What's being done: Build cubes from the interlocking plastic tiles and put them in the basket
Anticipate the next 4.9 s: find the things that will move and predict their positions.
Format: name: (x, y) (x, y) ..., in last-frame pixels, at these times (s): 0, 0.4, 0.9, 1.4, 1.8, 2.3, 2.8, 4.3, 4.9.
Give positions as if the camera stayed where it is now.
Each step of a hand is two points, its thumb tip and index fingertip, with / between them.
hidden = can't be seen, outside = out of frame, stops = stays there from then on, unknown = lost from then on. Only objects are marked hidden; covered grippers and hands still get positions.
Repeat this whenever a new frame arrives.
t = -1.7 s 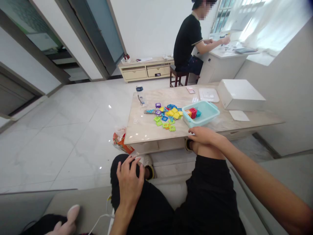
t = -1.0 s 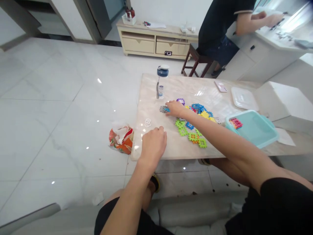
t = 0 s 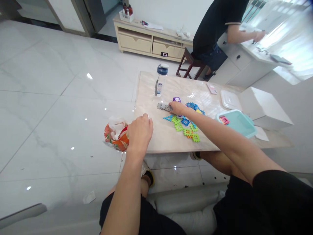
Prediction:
stack of gray tiles: (163, 106) (163, 105) (162, 106) (169, 100) (192, 119) (205, 128) (205, 129) (194, 132) (195, 132)
left hand: (150, 119)/(147, 119) (151, 118)/(149, 119) (152, 118)/(150, 118) (159, 112)/(157, 111) (193, 115)/(192, 116) (219, 120)/(214, 124) (221, 118)/(213, 127) (206, 119)/(204, 123) (207, 119)/(204, 123)
right hand: (170, 113)/(170, 107) (167, 108)/(167, 103) (163, 110)/(162, 104) (165, 105)/(164, 97) (185, 124)/(181, 112) (200, 133)/(200, 119) (203, 133)/(202, 122) (193, 135)/(193, 130) (193, 135)/(193, 130)

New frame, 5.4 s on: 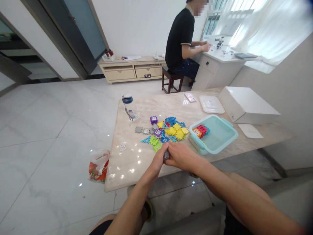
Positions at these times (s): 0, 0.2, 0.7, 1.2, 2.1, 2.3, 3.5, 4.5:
stack of gray tiles: (167, 155) (167, 155) (167, 155) (167, 156) (169, 147) (169, 148) (165, 146) (167, 144)
right hand: (165, 159)/(166, 152) (165, 159)/(166, 152) (165, 160)/(166, 153) (166, 160)/(166, 154) (166, 155)/(166, 144) (165, 156)/(165, 146) (165, 155)/(161, 141) (167, 150)/(164, 138)

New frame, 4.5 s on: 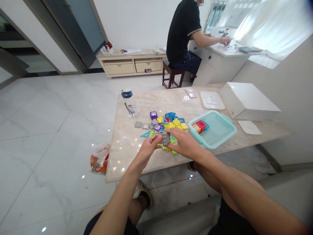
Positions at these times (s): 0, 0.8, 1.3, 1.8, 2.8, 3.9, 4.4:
stack of gray tiles: (165, 138) (158, 141) (193, 123) (164, 142) stops
left hand: (163, 135)/(166, 137) (159, 137)/(163, 140) (170, 139)/(170, 137) (167, 134)/(169, 136) (164, 134)/(171, 139) stops
right hand: (166, 144)/(162, 132) (158, 148)/(155, 135) (188, 130)/(190, 122) (167, 148)/(162, 137) stops

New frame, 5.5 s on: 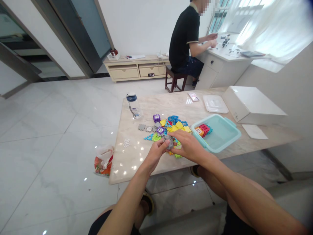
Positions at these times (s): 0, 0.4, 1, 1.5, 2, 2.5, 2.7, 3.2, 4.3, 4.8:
stack of gray tiles: (169, 143) (169, 144) (172, 141) (165, 139) (209, 129) (212, 138) (212, 138) (208, 140) stops
stack of lime green tiles: (177, 153) (177, 153) (177, 153) (177, 153) (177, 153) (177, 153) (177, 153) (177, 153) (171, 147) (169, 148)
left hand: (169, 140)/(174, 142) (168, 139)/(174, 144) (173, 142)/(171, 142) (167, 142)/(163, 143) (173, 133)/(175, 135) (168, 132)/(171, 133) (160, 131)/(164, 132) (150, 131)/(155, 132) (138, 135)/(143, 135) (131, 136)/(136, 135)
right hand: (170, 149)/(166, 136) (166, 151)/(163, 137) (169, 147)/(167, 137) (167, 146)/(166, 136) (209, 129)/(208, 127) (211, 136)/(213, 135) (210, 138)/(211, 138) unknown

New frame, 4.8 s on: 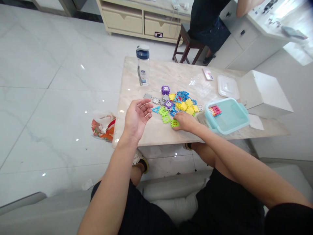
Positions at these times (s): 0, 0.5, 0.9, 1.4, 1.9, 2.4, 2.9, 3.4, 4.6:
stack of lime green tiles: (175, 123) (165, 119) (165, 119) (164, 121) (166, 119) (188, 108) (190, 110) (182, 113) (185, 109)
left hand: (143, 100)/(149, 100) (143, 99)/(148, 99) (146, 98)/(151, 99) (147, 98)/(153, 99) (148, 102)/(154, 104) (182, 108)/(186, 116) (183, 112)/(188, 117) (178, 113)/(180, 117) (173, 107)/(174, 107)
right hand: (174, 127)/(175, 121) (164, 123)/(167, 116) (165, 123)/(167, 117) (164, 124)/(167, 119) (166, 123)/(169, 118) (185, 114)/(185, 101) (187, 117)/(188, 106) (180, 120)/(181, 107) (183, 116)/(185, 106)

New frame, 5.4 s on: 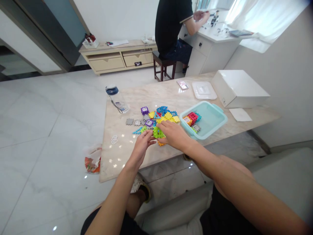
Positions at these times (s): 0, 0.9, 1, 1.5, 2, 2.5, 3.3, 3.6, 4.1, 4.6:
stack of lime green tiles: (158, 133) (155, 132) (155, 132) (155, 134) (147, 133) (140, 133) (138, 135) (140, 135) (148, 136) (152, 140)
single lime green tile: hidden hidden hidden hidden (164, 132) (164, 132) (160, 133) (159, 131) (152, 133) (152, 134)
left hand: (155, 131)/(154, 133) (152, 129)/(157, 131) (152, 130)/(157, 132) (154, 131)/(159, 133) (148, 126)/(152, 129) (136, 128)/(144, 127) (131, 130)/(143, 128) (134, 129)/(144, 128) (143, 129)/(150, 129) (149, 131)/(155, 133)
right hand: (158, 139)/(158, 131) (155, 139)/(151, 127) (155, 139)/(151, 127) (154, 141)/(152, 129) (161, 134)/(158, 123) (169, 134)/(164, 132) (163, 136)/(163, 129) (161, 133)/(161, 127) (152, 135)/(153, 128) (149, 135)/(157, 135)

